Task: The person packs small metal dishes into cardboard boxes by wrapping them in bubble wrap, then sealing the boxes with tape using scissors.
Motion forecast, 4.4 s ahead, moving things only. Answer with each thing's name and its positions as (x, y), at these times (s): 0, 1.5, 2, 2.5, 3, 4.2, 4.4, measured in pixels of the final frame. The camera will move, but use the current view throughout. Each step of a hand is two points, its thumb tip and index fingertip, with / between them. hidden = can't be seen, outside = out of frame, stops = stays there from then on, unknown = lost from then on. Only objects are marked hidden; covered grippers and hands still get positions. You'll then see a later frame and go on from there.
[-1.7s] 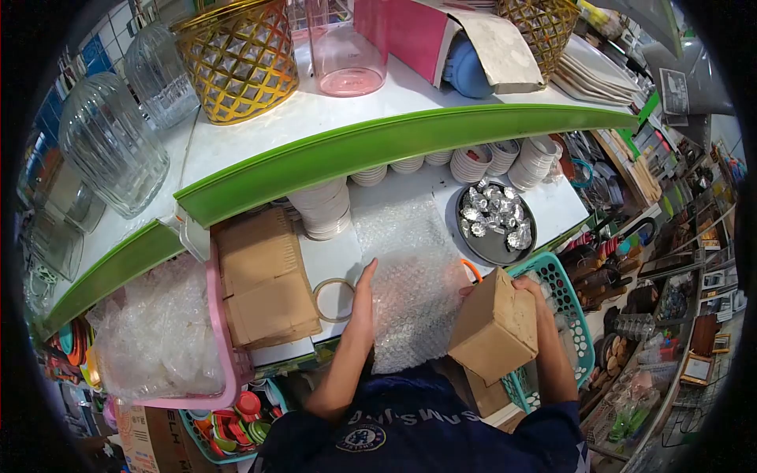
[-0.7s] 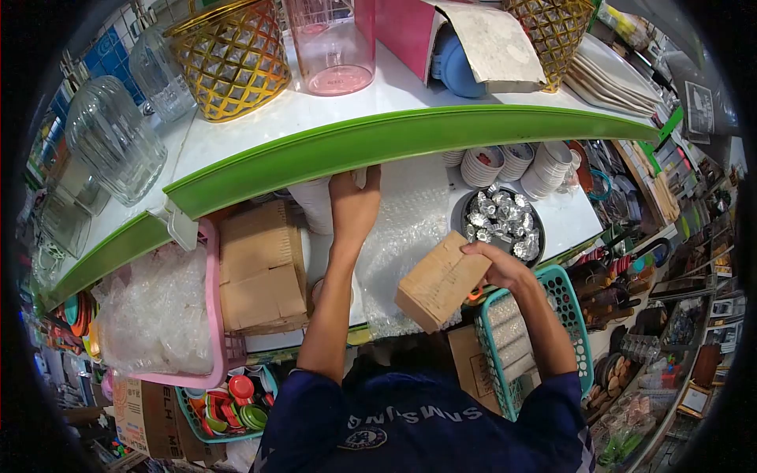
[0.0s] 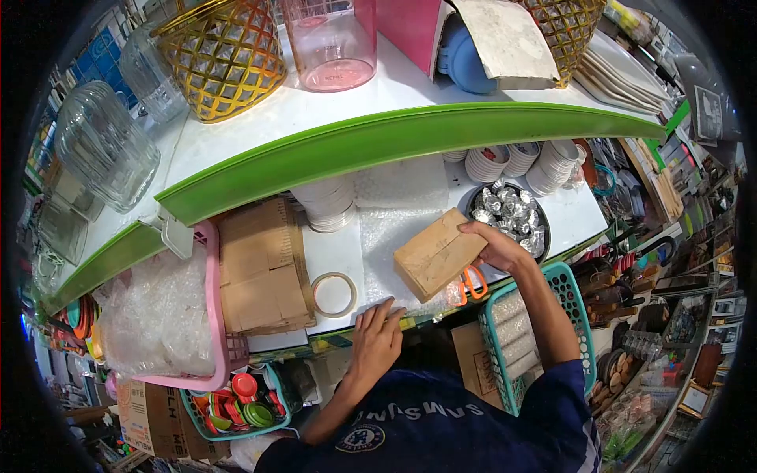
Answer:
small closed cardboard box: (440, 254) (406, 286) (410, 285) (412, 285) (411, 286) (410, 281) (408, 289)
left hand: (397, 326)/(400, 310) (387, 338)/(387, 322) (386, 339)/(388, 321) (395, 331)/(391, 313) (398, 318)/(393, 303) (397, 317)/(386, 295) (394, 327)/(381, 307)
right hand: (461, 224)/(454, 238) (434, 278)/(440, 256) (437, 285)/(452, 258) (429, 325)/(425, 299) (436, 310)/(427, 295) (437, 309)/(431, 283) (436, 315)/(428, 289)

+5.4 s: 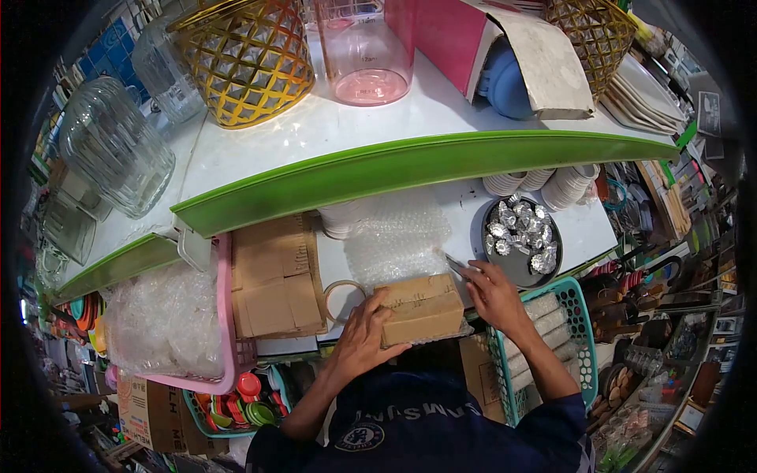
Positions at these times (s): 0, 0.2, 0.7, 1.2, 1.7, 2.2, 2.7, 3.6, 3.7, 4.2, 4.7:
small closed cardboard box: (420, 310) (419, 310) (419, 308) (419, 309) (420, 309) (422, 306) (426, 304) (427, 303) (428, 302) (425, 288) (421, 285)
bubble wrap sheet: (397, 246) (397, 246) (397, 246) (397, 246) (398, 244) (407, 240) (415, 241) (411, 242) stops
orange-handled scissors: (460, 267) (461, 269) (471, 270) (471, 257) (484, 291) stops
left hand: (407, 348)/(389, 312) (406, 348)/(389, 311) (406, 346)/(391, 310) (407, 346)/(390, 311) (406, 345)/(388, 310) (407, 342)/(390, 303) (410, 339)/(397, 298) (415, 332)/(398, 283) (414, 330)/(397, 284) (409, 314)/(395, 265) (424, 346)/(440, 322)
right hand: (466, 293)/(465, 269) (471, 294)/(468, 274) (472, 299)/(475, 275) (471, 280)/(474, 255) (426, 212)/(432, 214) (446, 185)/(440, 177) (442, 174)/(450, 162) (448, 327)/(438, 274) (447, 326)/(438, 274) (442, 308)/(431, 269) (441, 304)/(427, 266)

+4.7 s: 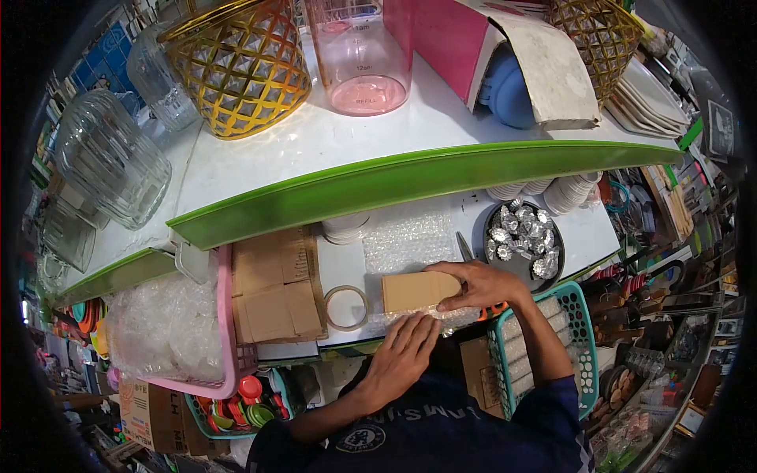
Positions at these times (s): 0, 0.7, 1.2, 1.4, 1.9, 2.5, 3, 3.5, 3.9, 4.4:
small closed cardboard box: (421, 292) (419, 274) (416, 294) (417, 297) (421, 296) (420, 278) (416, 286) (419, 294) (415, 294) (411, 303)
bubble wrap sheet: (410, 254) (417, 269) (413, 277) (413, 279) (414, 278) (411, 262) (409, 267) (411, 273) (407, 275) (407, 283)
roll of clear tape: (345, 307) (345, 307) (345, 307) (345, 307) (345, 307) (345, 307) (345, 307) (345, 307) (343, 310) (342, 287)
left hand: (424, 352)/(440, 329) (421, 313)/(443, 286) (424, 325)/(440, 292) (421, 321)/(440, 286) (420, 317)/(439, 275) (421, 305)/(424, 258) (409, 313)/(422, 263) (411, 323)/(419, 276) (401, 347)/(372, 311) (393, 329)/(339, 278)
right hand: (441, 311)/(427, 273) (438, 281)/(416, 248) (433, 288)/(413, 270) (433, 286)/(415, 272) (434, 259)/(426, 255) (438, 273)/(432, 237) (441, 312)/(428, 257) (442, 317)/(435, 262) (442, 317)/(434, 264) (445, 327)/(435, 273)

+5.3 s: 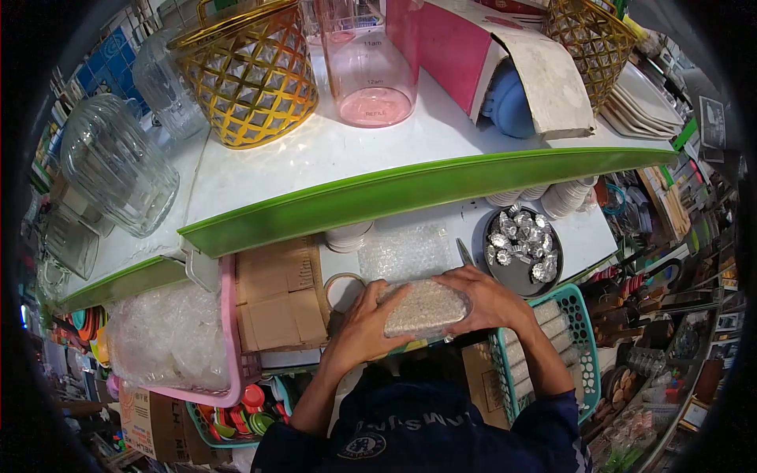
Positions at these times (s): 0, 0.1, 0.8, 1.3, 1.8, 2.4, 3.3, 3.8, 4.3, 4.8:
small closed cardboard box: (423, 307) (423, 302) (423, 287) (420, 271) (419, 270) (420, 272) (420, 273) (414, 266) (412, 277) (425, 324)
bubble wrap sheet: (419, 290) (418, 287) (420, 279) (419, 267) (418, 265) (417, 265) (420, 273) (414, 266) (412, 277) (425, 324)
left hand: (411, 340)/(406, 286) (414, 335)/(402, 279) (410, 286)/(375, 257) (405, 264)/(371, 257) (432, 271)/(423, 249) (429, 272)/(422, 251) (421, 271)/(419, 253) (406, 286)/(407, 272) (409, 325)/(370, 294) (418, 351)/(399, 310)
right hand: (449, 331)/(437, 277) (448, 328)/(436, 272) (437, 280)/(439, 258) (433, 261)/(454, 253) (434, 259)/(454, 250) (417, 235)/(413, 217) (428, 254)/(419, 249) (438, 297)/(427, 250) (429, 274)/(424, 276) (445, 331)/(434, 317)

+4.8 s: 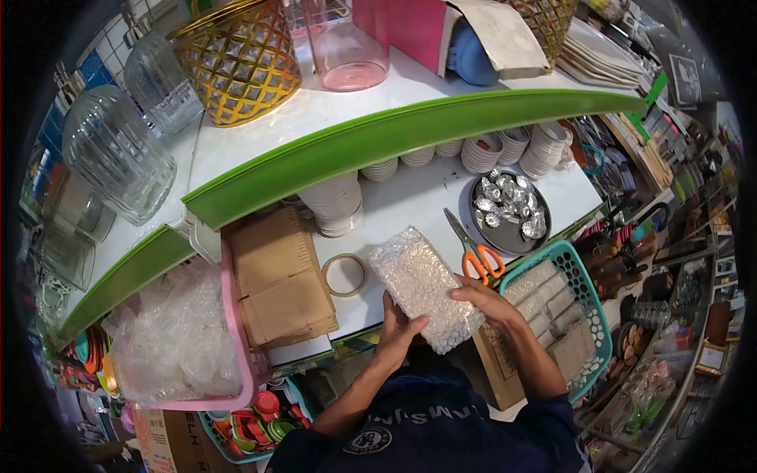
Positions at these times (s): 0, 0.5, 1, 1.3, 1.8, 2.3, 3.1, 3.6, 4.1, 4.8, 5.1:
small closed cardboard box: (427, 290) (455, 315) (547, 336) (574, 361) (559, 377) (550, 376) stops
bubble wrap sheet: (427, 290) (455, 315) (547, 336) (574, 361) (559, 377) (550, 376) stops
left hand: (425, 317)/(399, 282) (449, 346)/(431, 311) (541, 365)/(523, 325) (566, 352)/(559, 340) (555, 375)/(545, 364) (545, 374)/(530, 358) (543, 374)/(530, 358) (544, 368)/(529, 355) (552, 361)/(549, 347) (540, 367)/(547, 348) (537, 369)/(547, 349)
right hand: (448, 291)/(434, 283) (532, 325)/(488, 299) (556, 365)/(571, 338) (580, 379)/(587, 365) (565, 390)/(573, 379) (557, 385)/(561, 375) (550, 387)/(564, 382) (554, 388)/(566, 372) (552, 393)/(565, 377) (545, 397)/(565, 373) (545, 393)/(563, 372)

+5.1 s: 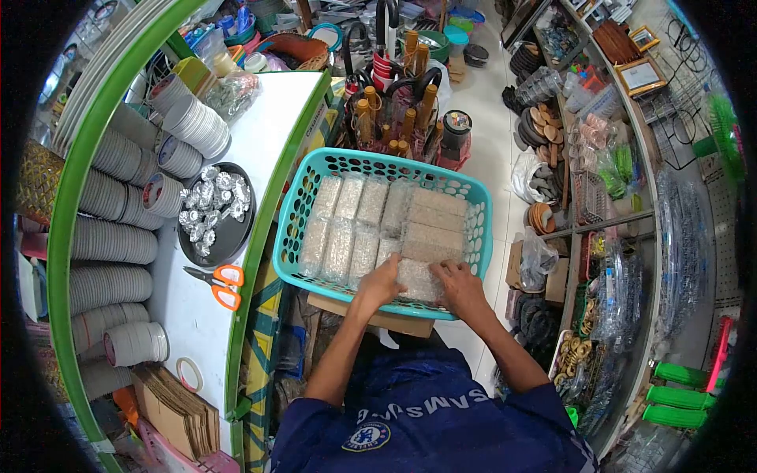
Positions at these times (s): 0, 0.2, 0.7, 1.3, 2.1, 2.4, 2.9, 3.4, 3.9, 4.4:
small closed cardboard box: (420, 280) (419, 281) (411, 282) (397, 293) stops
bubble wrap sheet: (420, 280) (419, 281) (411, 282) (397, 293) stops
foldable brown cardboard carton: (169, 414) (169, 414) (169, 414) (169, 414) (166, 417) (168, 419) (186, 369) (182, 340) (196, 342) (185, 341)
left hand: (405, 288)/(397, 260) (404, 289)/(397, 260) (396, 293)/(390, 270) (291, 355)/(294, 346) (211, 413)/(194, 415) (210, 404)/(207, 403) (233, 391)/(231, 380) (198, 377)/(197, 373) (221, 377)/(193, 380) (206, 383)/(178, 363)
right hand: (440, 300)/(434, 268) (441, 297)/(434, 267) (436, 305)/(432, 269) (309, 337)/(308, 331) (180, 420)/(183, 409) (179, 422)/(182, 412) (203, 380)/(200, 372) (178, 313)/(172, 291) (189, 328)/(190, 311) (185, 350)/(179, 311)

